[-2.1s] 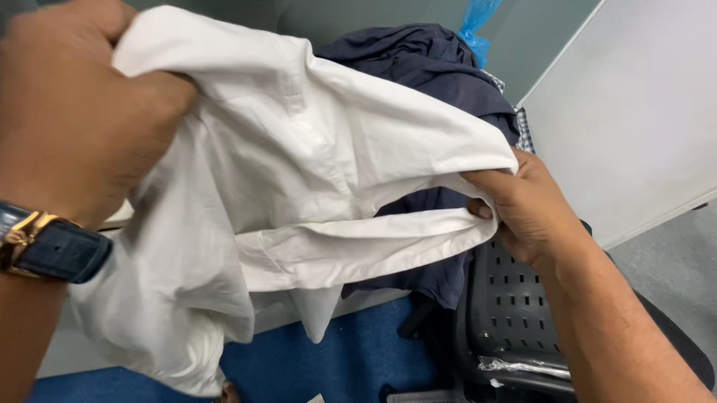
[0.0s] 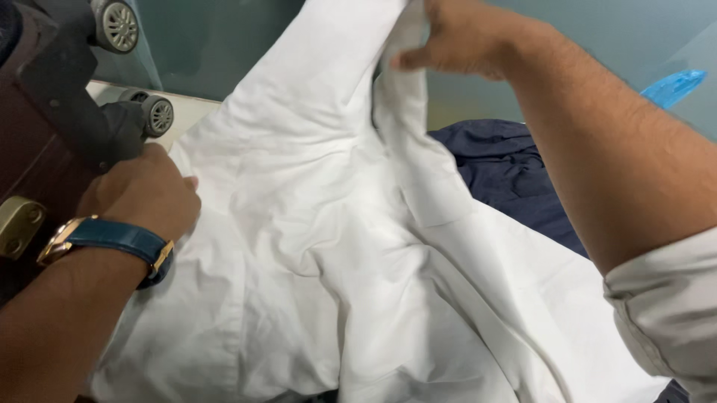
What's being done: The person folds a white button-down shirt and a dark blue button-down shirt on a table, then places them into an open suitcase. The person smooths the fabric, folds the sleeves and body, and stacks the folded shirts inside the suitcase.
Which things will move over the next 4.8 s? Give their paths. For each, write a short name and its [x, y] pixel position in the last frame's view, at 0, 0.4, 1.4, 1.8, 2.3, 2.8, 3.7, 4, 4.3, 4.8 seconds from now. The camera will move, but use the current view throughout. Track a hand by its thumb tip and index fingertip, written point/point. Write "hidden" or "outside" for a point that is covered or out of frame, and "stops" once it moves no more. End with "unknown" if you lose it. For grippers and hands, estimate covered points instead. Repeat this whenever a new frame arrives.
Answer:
white button-down shirt: [336, 257] [351, 276] [370, 283] [368, 286] [389, 270] [379, 250] [400, 273] [396, 282] [395, 267] [395, 264]
left hand: [192, 185]/[151, 170] [269, 202]/[253, 179] [299, 230]/[281, 179] [296, 223]/[276, 173] [299, 213]/[263, 158] [290, 197]/[243, 145] [210, 313]/[178, 291] [157, 338]/[119, 347] [141, 343]/[122, 340] [153, 355]/[115, 358]

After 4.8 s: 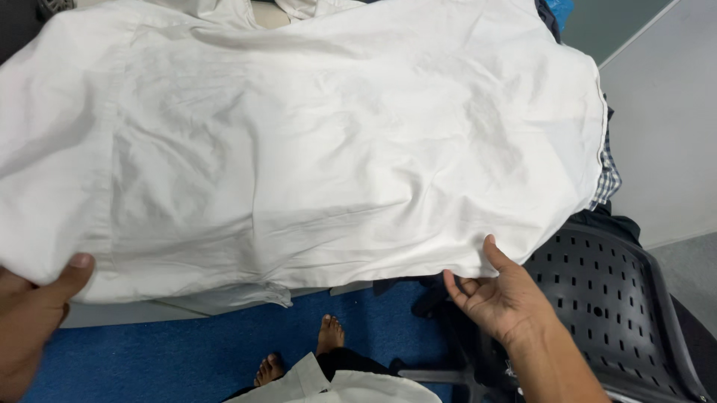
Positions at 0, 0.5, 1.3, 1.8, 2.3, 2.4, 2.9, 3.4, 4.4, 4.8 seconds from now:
white button-down shirt: [308, 146] [306, 177] [312, 176] [319, 156] [306, 149] [312, 144] [308, 148] [315, 162] [310, 160] [290, 142]
left hand: [89, 255]/[58, 265] [110, 269]/[85, 280] [134, 322]/[145, 291] [202, 309]/[158, 348] [196, 151]/[155, 149] [206, 161]/[153, 149] [207, 187]/[140, 169] [206, 169]/[155, 137] [184, 26]/[172, 6] [200, 6]/[173, 1]
right hand: [493, 235]/[479, 251] [532, 266]/[525, 267] [548, 279]/[525, 285] [498, 244]/[537, 258] [432, 192]/[470, 151] [429, 194]/[460, 163] [438, 170]/[454, 176] [439, 165]/[463, 197] [429, 124]/[449, 152] [315, 70]/outside

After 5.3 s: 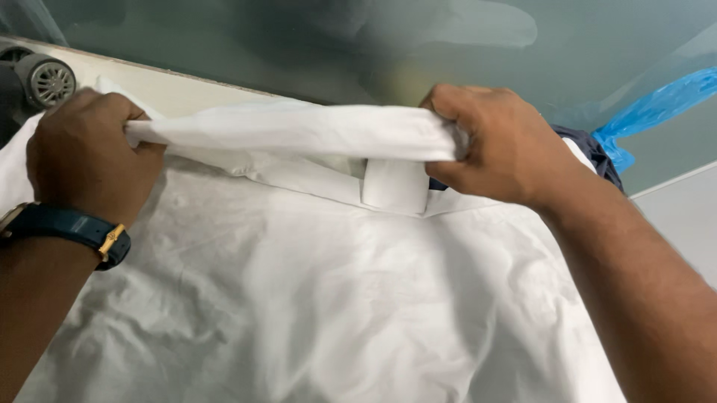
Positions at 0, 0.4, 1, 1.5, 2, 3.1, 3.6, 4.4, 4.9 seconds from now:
white button-down shirt: [314, 285] [330, 285] [332, 280] [338, 275] [335, 273] [323, 263] [326, 268] [340, 287] [366, 272]
left hand: [150, 134]/[135, 130] [150, 154]/[125, 151] [162, 158]/[123, 139] [187, 187]/[162, 131] [181, 187]/[154, 184] [259, 306]/[250, 242] [257, 291]/[246, 234] [184, 169]/[176, 182] [179, 123]/[207, 133]
right hand: [433, 166]/[434, 122] [563, 252]/[579, 226] [540, 329]/[556, 307] [449, 332]/[457, 298] [435, 331]/[443, 324] [471, 373]/[470, 353] [470, 377]/[479, 347] [399, 383]/[414, 336] [508, 284]/[472, 285]

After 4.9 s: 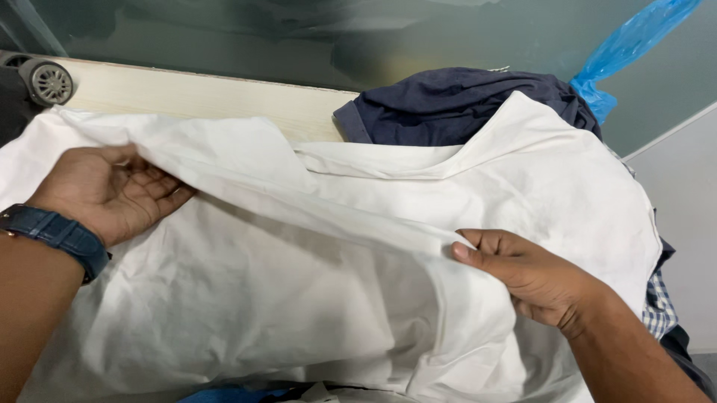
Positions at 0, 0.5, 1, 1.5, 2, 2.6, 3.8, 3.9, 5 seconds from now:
white button-down shirt: [314, 252] [295, 240] [301, 250] [301, 249] [303, 250] [307, 260] [317, 242] [317, 242] [310, 270]
left hand: [126, 135]/[161, 142] [107, 112]/[124, 122] [109, 122]/[126, 127] [120, 134]/[95, 138] [197, 170]/[165, 133] [154, 140]/[144, 124] [146, 116]/[135, 123] [152, 117]/[139, 118] [142, 237]/[133, 176]
right hand: [452, 250]/[431, 257] [495, 332]/[468, 334] [516, 237]/[527, 227] [541, 206]/[565, 176] [440, 218]/[457, 173] [498, 171]/[485, 132] [544, 80]/[554, 78] [542, 88]/[549, 86] [553, 295]/[568, 268]

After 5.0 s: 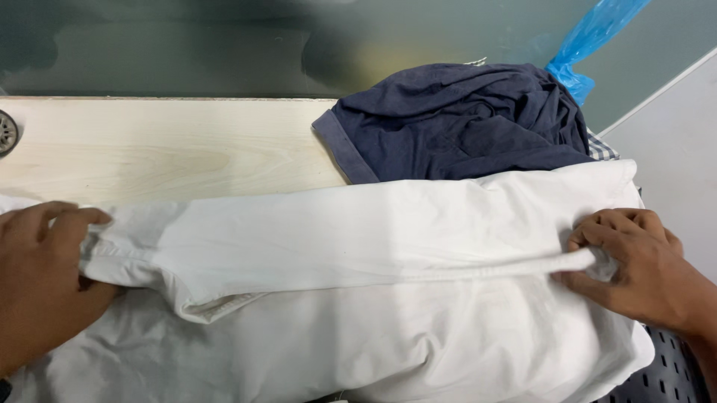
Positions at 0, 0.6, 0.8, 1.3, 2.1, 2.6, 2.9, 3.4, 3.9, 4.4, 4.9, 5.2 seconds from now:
white button-down shirt: [308, 291] [321, 289] [322, 286] [338, 291] [337, 285] [347, 278] [345, 283] [341, 281] [333, 281] [328, 261] [320, 287] [321, 333]
left hand: [121, 285]/[97, 221] [199, 284]/[132, 216] [207, 251]/[138, 202] [203, 250]/[119, 222] [214, 228]/[162, 192] [210, 216]/[155, 183] [258, 252]/[195, 197] [278, 274]/[249, 216] [209, 388]/[183, 387] [162, 398]/outside outside outside
right hand: [564, 278]/[575, 248] [514, 216]/[548, 171] [503, 203]/[543, 160] [508, 214]/[558, 167] [511, 188]/[568, 138] [537, 179]/[612, 136] [467, 231]/[504, 172] [450, 258]/[468, 200] [494, 337]/[495, 319] [570, 349]/[565, 375] outside/[559, 401] outside

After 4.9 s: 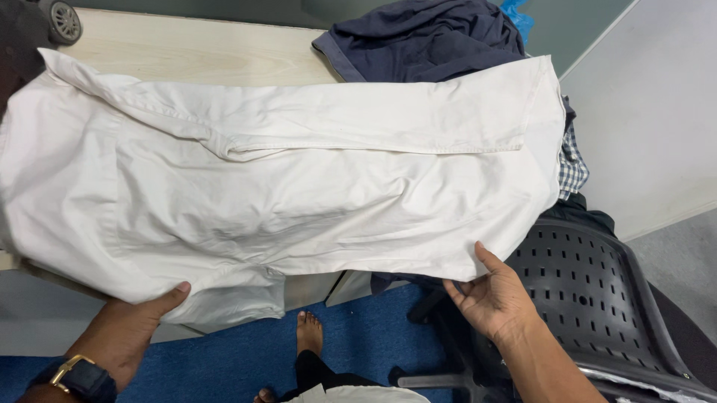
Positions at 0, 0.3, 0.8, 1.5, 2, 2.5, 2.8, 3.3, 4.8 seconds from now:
white button-down shirt: [291, 179] [292, 201] [278, 179] [276, 147] [276, 150] [275, 128] [319, 105] [297, 114] [297, 151]
left hand: [187, 284]/[166, 285] [127, 250]/[141, 230] [41, 150]/[61, 131] [47, 63]/[71, 82] [112, 176]/[69, 189] [144, 131]/[170, 155] [201, 78]/[212, 99] [179, 46]/[207, 63] [123, 111]/[142, 125]
right hand: [479, 243]/[471, 251] [534, 247]/[513, 246] [621, 186]/[584, 183] [456, 53]/[465, 68] [420, 83]/[431, 85] [240, 107]/[257, 117] [206, 147]/[251, 96] [357, 117]/[357, 84] [498, 135]/[475, 79]

